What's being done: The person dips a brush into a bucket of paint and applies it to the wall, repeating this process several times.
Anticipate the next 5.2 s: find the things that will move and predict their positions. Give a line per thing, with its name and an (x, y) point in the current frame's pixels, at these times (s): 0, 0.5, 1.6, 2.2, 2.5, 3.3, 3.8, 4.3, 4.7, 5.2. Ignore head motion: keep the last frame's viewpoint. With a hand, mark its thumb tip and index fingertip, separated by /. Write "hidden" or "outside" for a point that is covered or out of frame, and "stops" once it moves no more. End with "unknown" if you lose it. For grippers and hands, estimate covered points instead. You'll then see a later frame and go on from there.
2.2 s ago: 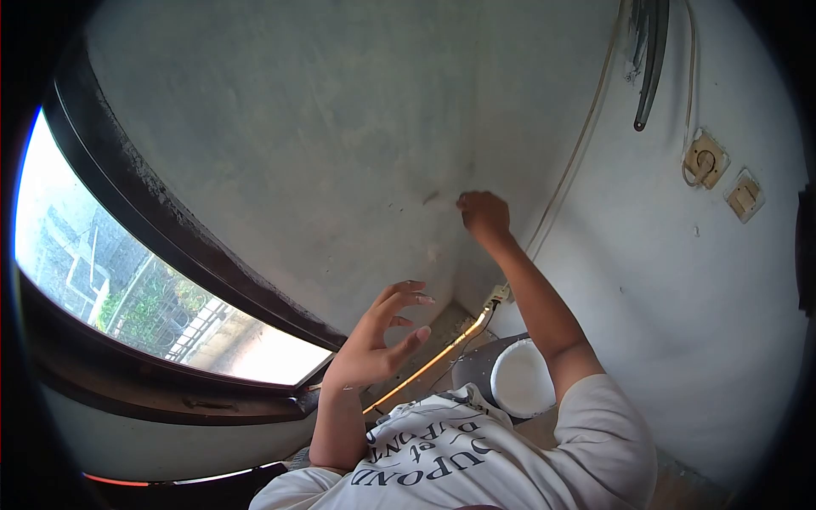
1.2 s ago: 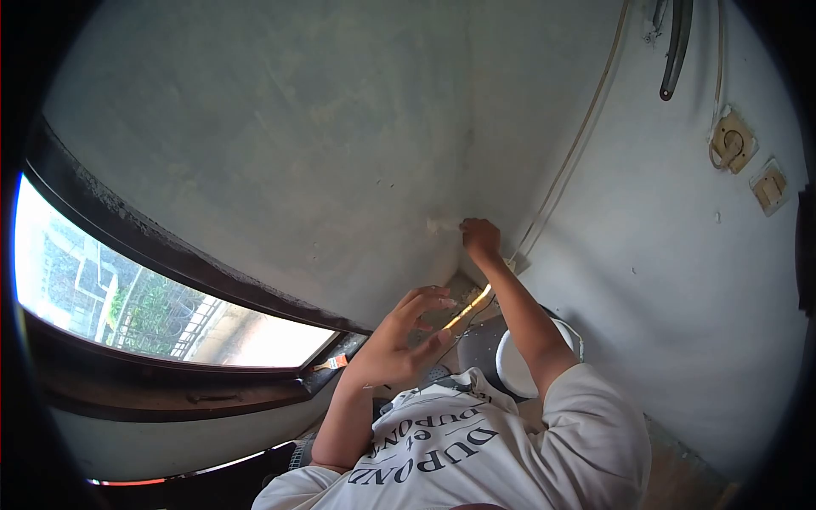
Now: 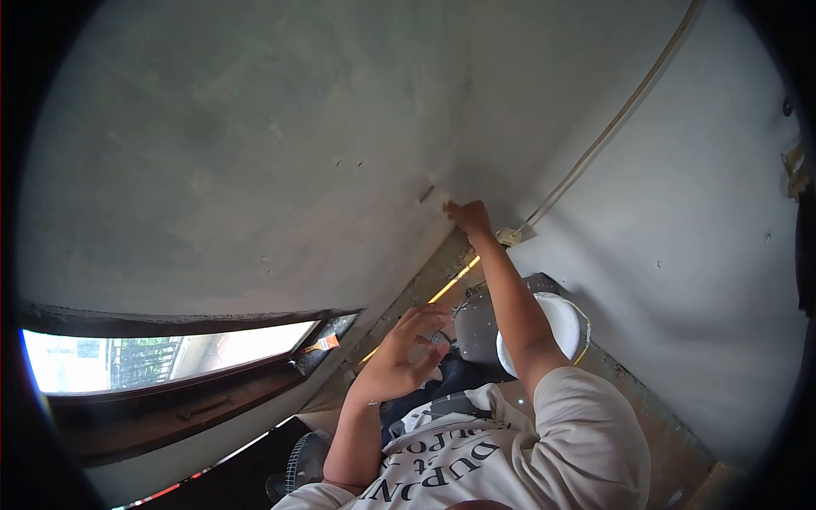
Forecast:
wooden-handled paintbrush with white paint: (442, 203) (449, 177) (445, 153) (462, 86) (444, 59) outside (448, 124) outside outside (454, 203)
left hand: (443, 345)/(453, 322) (440, 334)/(444, 305) (447, 323)/(448, 283) (452, 348)/(455, 300) (443, 351)/(446, 306) (449, 344)/(456, 293) (451, 344)/(463, 284) (424, 351)/(425, 285) (425, 347)/(436, 295) (424, 348)/(426, 312)
right hand: (448, 203)/(453, 220) (455, 172)/(455, 198) (451, 149)/(456, 175) (473, 89)/(477, 114) (466, 90)/(463, 71) (508, 5)/outside (470, 144)/(457, 133) outside outside (468, 210)/(461, 203)

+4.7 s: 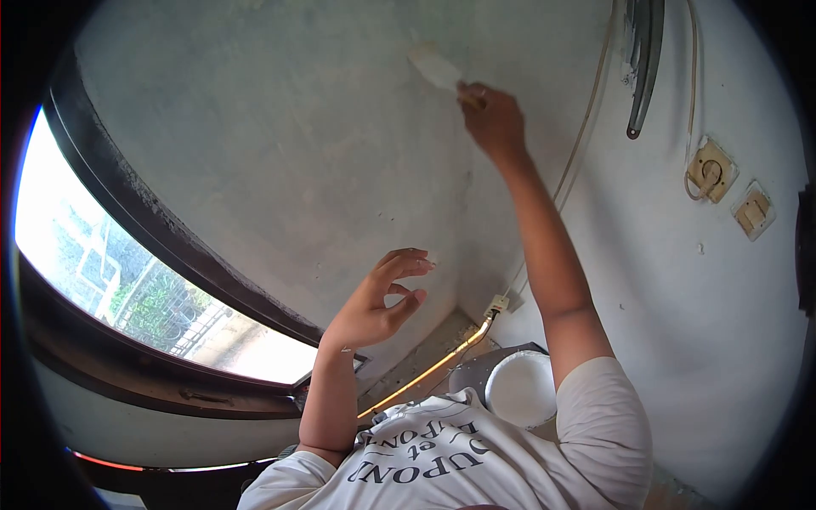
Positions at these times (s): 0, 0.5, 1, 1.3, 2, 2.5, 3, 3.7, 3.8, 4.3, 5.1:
wooden-handled paintbrush with white paint: (451, 80) (453, 263) (454, 371) (491, 384) (517, 395) (512, 386) (508, 383) (499, 393) (498, 409) (500, 400) (503, 411)
left hand: (422, 293)/(430, 265) (421, 328)/(424, 309) (428, 374)/(427, 365) (443, 406)/(443, 397) (489, 451)/(488, 443) (499, 449)/(499, 440) (495, 447)/(494, 439) unknown
right hand: (464, 98)/(461, 88) (463, 268)/(458, 264) (460, 378)/(463, 380) (495, 390)/(491, 397) (521, 400)/(520, 402) (513, 388)/(510, 389) (506, 388)/(504, 389) (499, 400)/(501, 403) (502, 414)/(505, 415) (502, 410)/(505, 412) (506, 419)/(504, 418)

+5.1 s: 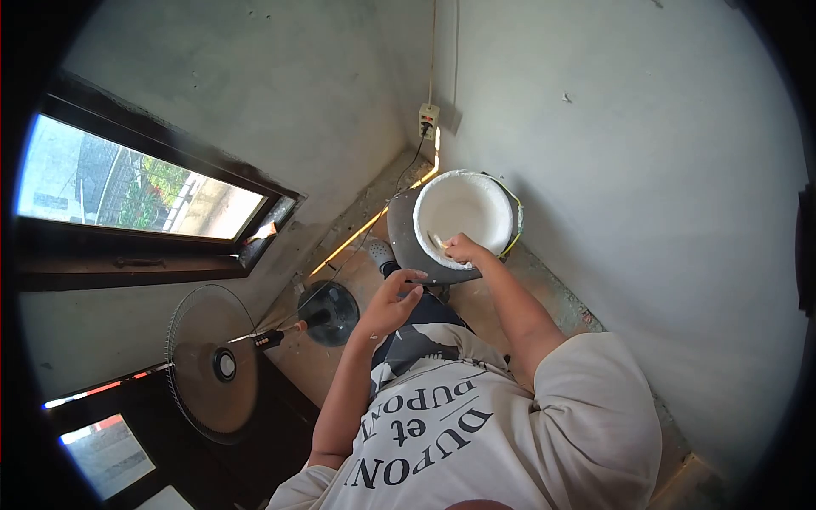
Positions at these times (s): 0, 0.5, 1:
wooden-handled paintbrush with white paint: (441, 245) (417, 249) (292, 152)
left hand: (421, 288)/(423, 276) (411, 289)/(411, 272) (316, 278)/(315, 246)
right hand: (445, 255)/(444, 255) (435, 266)/(424, 261) (323, 181)/(313, 166)

